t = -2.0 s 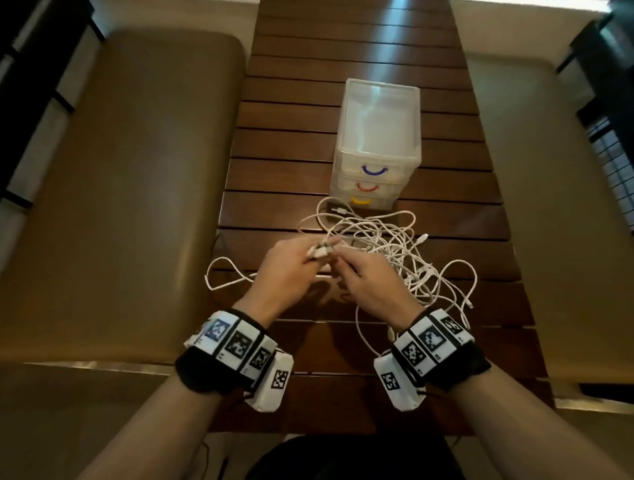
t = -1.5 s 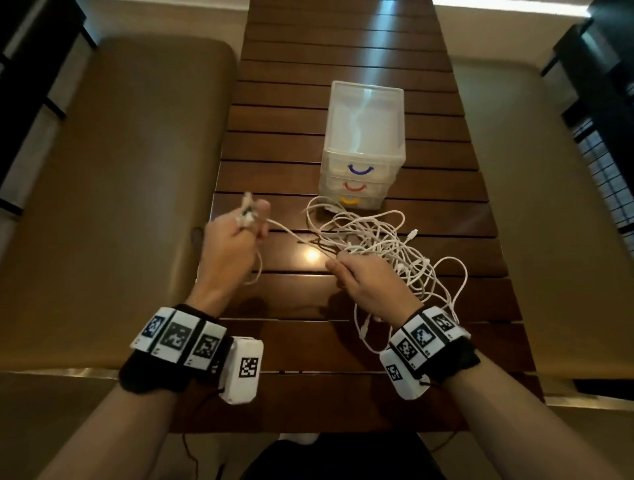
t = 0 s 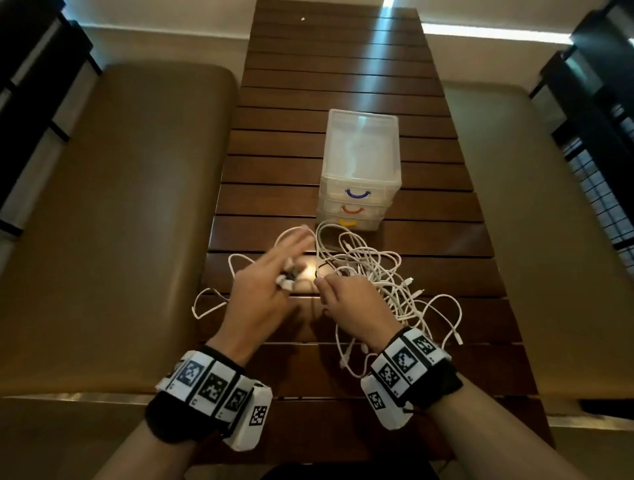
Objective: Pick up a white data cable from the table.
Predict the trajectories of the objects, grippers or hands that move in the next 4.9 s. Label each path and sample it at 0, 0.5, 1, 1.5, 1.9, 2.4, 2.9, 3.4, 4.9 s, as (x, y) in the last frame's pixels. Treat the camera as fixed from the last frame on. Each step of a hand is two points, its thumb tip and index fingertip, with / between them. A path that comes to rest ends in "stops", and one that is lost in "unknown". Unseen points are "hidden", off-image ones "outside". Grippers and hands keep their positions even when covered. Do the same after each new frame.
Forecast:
bunch of white data cables with plugs: (286, 280) (298, 287) (208, 240) (271, 262) (331, 267) (312, 276) (244, 200) (316, 276) (162, 244)
tangle of white data cables: (378, 279) (364, 276) (347, 286) (358, 301) (350, 306) (351, 312) (355, 311) (355, 313) (337, 291)
left hand: (298, 271)/(310, 235) (298, 282)/(302, 293) (225, 208)/(241, 257) (286, 242)/(300, 231) (332, 262)/(357, 240) (308, 280)/(306, 278) (266, 188)/(271, 214) (314, 279)/(329, 264) (157, 244)/(158, 250)
right hand: (316, 278)/(323, 302) (310, 295)/(311, 298) (316, 259)/(329, 274) (333, 279)/(337, 288) (332, 266)/(333, 269) (317, 280)/(317, 293) (339, 266)/(334, 270) (327, 277)/(321, 279) (321, 294)/(325, 285)

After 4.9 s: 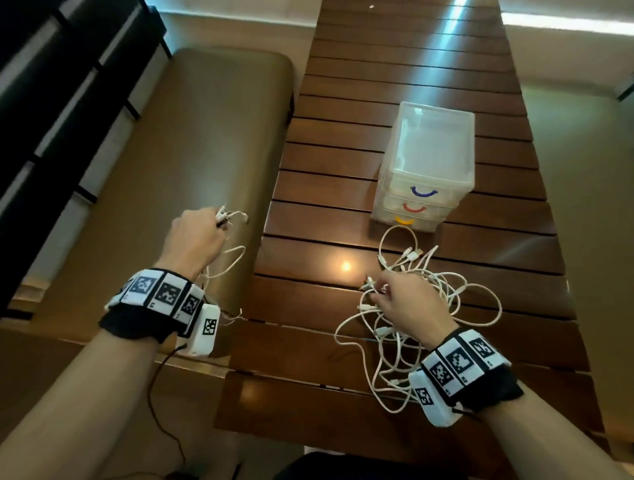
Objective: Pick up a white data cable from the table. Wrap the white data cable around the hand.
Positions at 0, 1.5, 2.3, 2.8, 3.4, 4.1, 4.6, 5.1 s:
bunch of white data cables with plugs: (224, 223) (321, 266) (306, 281) (310, 265) (292, 257) (312, 237) (336, 261) (278, 222)
tangle of white data cables: (411, 312) (411, 312) (411, 312) (411, 312) (411, 312) (418, 295) (424, 298) (431, 269)
left hand: (220, 222)/(220, 228) (330, 266)/(331, 290) (320, 288)/(320, 310) (328, 253)/(342, 291) (328, 255)/(342, 262) (335, 228)/(356, 245) (360, 253)/(347, 281) (305, 206)/(320, 238)
right hand: (371, 290)/(374, 282) (330, 258)/(331, 242) (310, 271)/(294, 261) (357, 247)/(359, 253) (331, 294)/(312, 289) (363, 265)/(375, 289) (370, 291)/(383, 307) (440, 192)/(424, 203)

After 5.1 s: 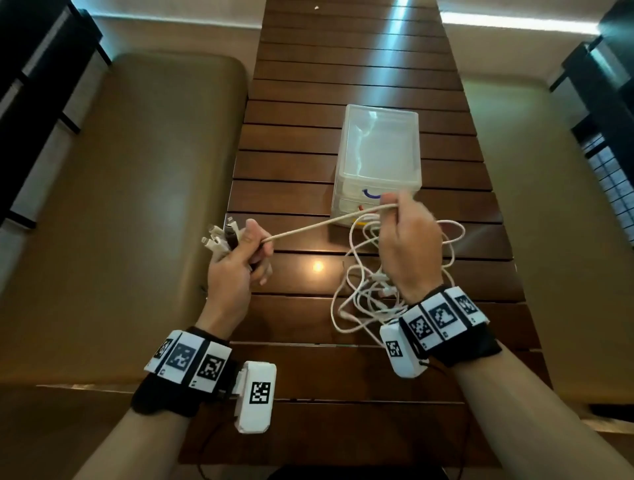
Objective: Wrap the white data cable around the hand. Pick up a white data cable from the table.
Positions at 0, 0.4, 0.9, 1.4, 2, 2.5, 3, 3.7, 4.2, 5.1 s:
bunch of white data cables with plugs: (226, 240) (227, 246) (327, 309) (320, 295) (294, 283) (309, 295) (259, 245) (311, 285) (268, 250) (272, 265)
tangle of white data cables: (381, 277) (391, 273) (410, 301) (403, 307) (379, 315) (363, 311) (346, 310) (348, 320) (339, 305) (328, 289)
left hand: (254, 221)/(272, 253) (243, 232)/(260, 252) (326, 309)/(360, 262) (316, 294)/(324, 292) (294, 281)/(318, 252) (307, 296)/(317, 298) (269, 234)/(279, 252) (313, 285)/(317, 295) (277, 243)/(294, 240) (275, 258)/(292, 264)
right hand: (389, 195)/(376, 207) (352, 284)/(371, 310) (330, 307)/(331, 327) (326, 293)/(343, 306) (348, 289)/(362, 315) (316, 289)/(322, 310) (329, 265)/(338, 287) (316, 293)/(319, 302) (339, 278)/(352, 291) (353, 275)/(349, 269)

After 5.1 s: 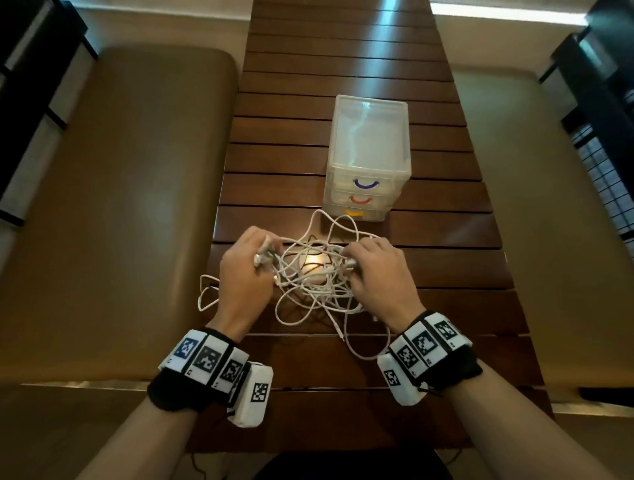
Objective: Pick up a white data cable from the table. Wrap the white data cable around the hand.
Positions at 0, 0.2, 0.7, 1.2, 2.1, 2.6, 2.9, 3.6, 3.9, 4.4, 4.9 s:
bunch of white data cables with plugs: (263, 255) (261, 250) (264, 254) (262, 264) (281, 273) (293, 277) (289, 287) (264, 267) (289, 286) (158, 205) (152, 239)
tangle of white data cables: (319, 277) (322, 279) (326, 280) (326, 275) (319, 286) (322, 292) (329, 300) (329, 287) stops
left hand: (266, 248)/(283, 254) (262, 246)/(278, 252) (260, 255)/(274, 254) (263, 265)/(277, 244) (290, 269)/(309, 237) (281, 289)/(309, 266) (284, 295)/(305, 275) (279, 257)/(290, 232) (298, 291)/(314, 265) (165, 191)/(182, 192) (128, 221)/(141, 213)
right hand: (345, 265)/(341, 259) (349, 274)/(347, 262) (365, 277)/(363, 256) (359, 278)/(359, 276) (313, 263)/(311, 260) (322, 265)/(319, 271) (308, 296)/(319, 309) (322, 267)/(322, 269) (304, 270)/(299, 271) (330, 297)/(326, 280) (332, 295)/(329, 280)

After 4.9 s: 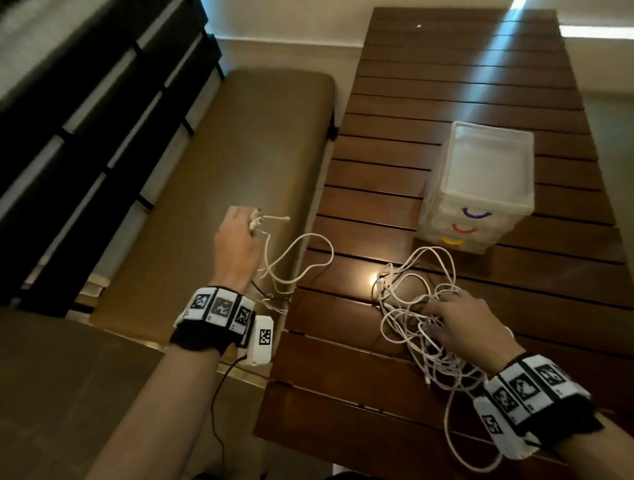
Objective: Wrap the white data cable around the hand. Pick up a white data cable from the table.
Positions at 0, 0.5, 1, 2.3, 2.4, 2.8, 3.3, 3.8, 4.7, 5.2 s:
bunch of white data cables with plugs: (263, 238) (227, 254) (245, 248) (366, 297) (365, 291) (357, 267) (346, 284) (347, 281) (398, 288) (393, 297)
tangle of white data cables: (426, 319) (426, 319) (426, 319) (434, 300) (434, 299) (449, 297) (469, 316) (469, 316) (489, 317) (475, 319)
left hand: (249, 220)/(259, 214) (219, 238)/(229, 238) (257, 223)/(271, 237) (381, 306)/(364, 310) (377, 298)/(368, 309) (372, 275)/(366, 286) (386, 292)/(390, 297) (370, 271)/(374, 304) (417, 288)/(426, 271) (408, 294)/(391, 319)
right hand: (419, 322)/(416, 305) (412, 318)/(405, 307) (407, 322)/(404, 309) (406, 337)/(398, 328) (413, 332)/(408, 324) (428, 297)/(437, 258) (374, 305)/(364, 272) (370, 327)/(366, 281) (412, 283)/(423, 310) (404, 313)/(412, 319)

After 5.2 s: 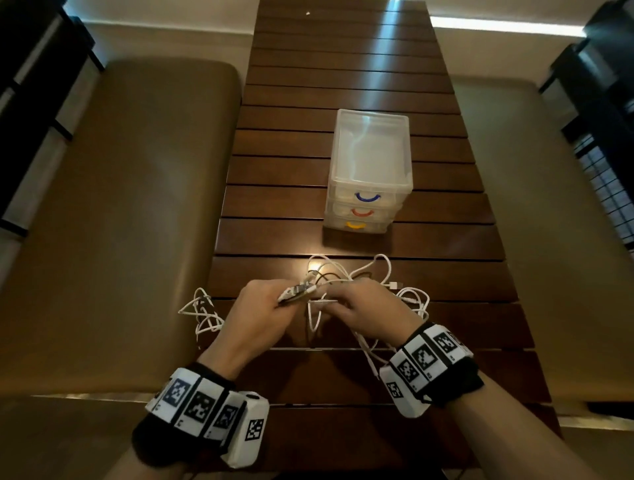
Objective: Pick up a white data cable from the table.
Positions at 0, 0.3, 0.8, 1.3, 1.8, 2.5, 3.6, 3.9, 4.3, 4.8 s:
bunch of white data cables with plugs: (296, 293) (201, 243) (232, 262) (283, 286) (286, 284) (182, 236) (235, 257) (236, 255) (274, 255) (301, 271)
tangle of white data cables: (371, 300) (375, 322) (364, 272) (345, 290) (355, 295) (336, 295) (338, 290) (336, 292) (331, 291) (334, 307)
left hand: (310, 288)/(295, 317) (221, 228)/(232, 260) (251, 246)/(269, 238) (305, 278)/(312, 277) (313, 279)/(315, 280) (205, 216)/(231, 235) (252, 246)/(267, 272) (255, 244)/(270, 263) (295, 247)/(305, 251) (311, 274)/(316, 279)
right hand: (314, 305)/(325, 309) (335, 288)/(355, 302) (394, 218)/(385, 203) (336, 264)/(335, 251) (317, 295)/(312, 285) (368, 259)/(363, 251) (373, 259)/(365, 260) (370, 244)/(372, 250) (347, 252)/(346, 261) (335, 269)/(328, 283)

